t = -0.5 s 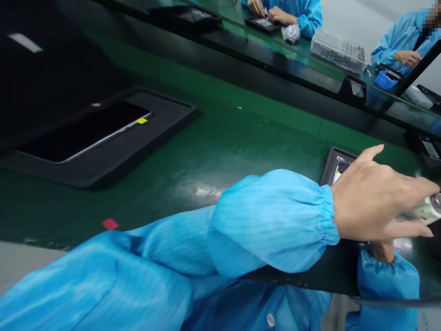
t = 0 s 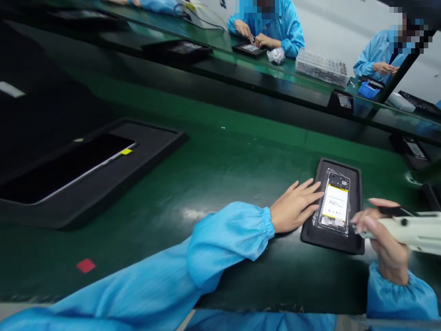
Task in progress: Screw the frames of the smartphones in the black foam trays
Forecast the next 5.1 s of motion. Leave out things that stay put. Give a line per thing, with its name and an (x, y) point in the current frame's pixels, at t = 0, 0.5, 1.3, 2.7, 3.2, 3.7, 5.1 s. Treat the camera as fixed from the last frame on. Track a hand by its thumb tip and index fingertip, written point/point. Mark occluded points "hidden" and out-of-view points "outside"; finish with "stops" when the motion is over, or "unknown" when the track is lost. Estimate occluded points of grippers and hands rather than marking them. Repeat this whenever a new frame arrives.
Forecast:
white electric screwdriver: (412, 233) (394, 223) (389, 221) stops
smartphone in clear plastic film: (335, 202) (335, 202) (328, 186) (7, 164) (40, 167) outside hidden
black foam tray: (334, 206) (334, 206) (333, 206) (35, 172) (57, 173) (10, 159) hidden
left hand: (314, 203)/(323, 193) (302, 197)/(310, 186) (331, 193)/(336, 163) outside outside (105, 173)/(105, 152) (325, 224)/(336, 211)
right hand: (372, 217)/(376, 201) (404, 216)/(400, 198) (351, 229)/(348, 210) unknown

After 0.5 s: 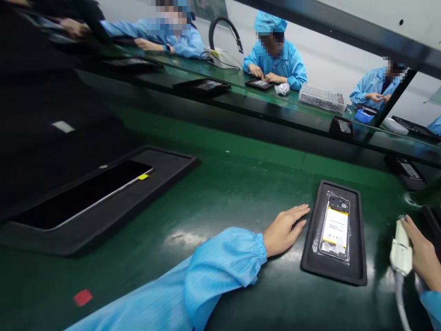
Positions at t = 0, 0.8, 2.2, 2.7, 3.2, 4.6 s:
smartphone in clear plastic film: (335, 226) (330, 210) (59, 195) (76, 196) (59, 187) hidden
black foam tray: (335, 233) (335, 231) (76, 201) (87, 201) (66, 192) hidden
left hand: (304, 221)/(312, 210) (333, 218)/(337, 187) outside outside (134, 201)/(136, 182) (327, 251)/(339, 236)
right hand: (409, 241)/(404, 222) (355, 257)/(351, 235) unknown

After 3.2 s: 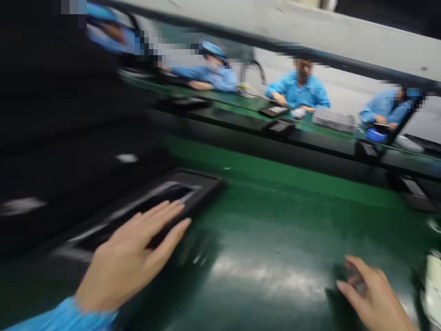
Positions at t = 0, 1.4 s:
left hand: (189, 225)/(190, 206) (357, 285)/(368, 267)
right hand: (344, 275)/(346, 256) outside/(383, 322)

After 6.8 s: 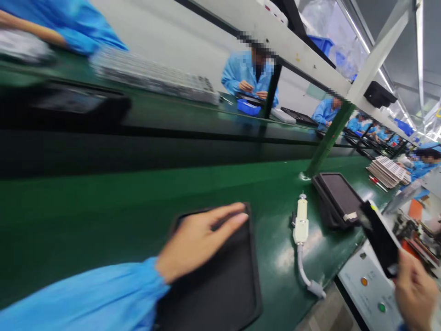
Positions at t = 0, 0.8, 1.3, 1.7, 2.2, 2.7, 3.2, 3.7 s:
smartphone with yellow tab: hidden (215, 218) (215, 221) (215, 223) (213, 224) (216, 220) (217, 220) (229, 229)
black foam tray: (209, 258) (196, 311) stops

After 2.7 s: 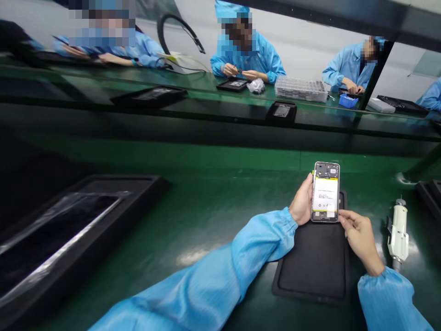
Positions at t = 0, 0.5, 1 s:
smartphone with yellow tab: (325, 192) (326, 192) (334, 204)
right hand: (339, 216)/(334, 213) (333, 215)/(333, 214) (341, 225)/(344, 221)

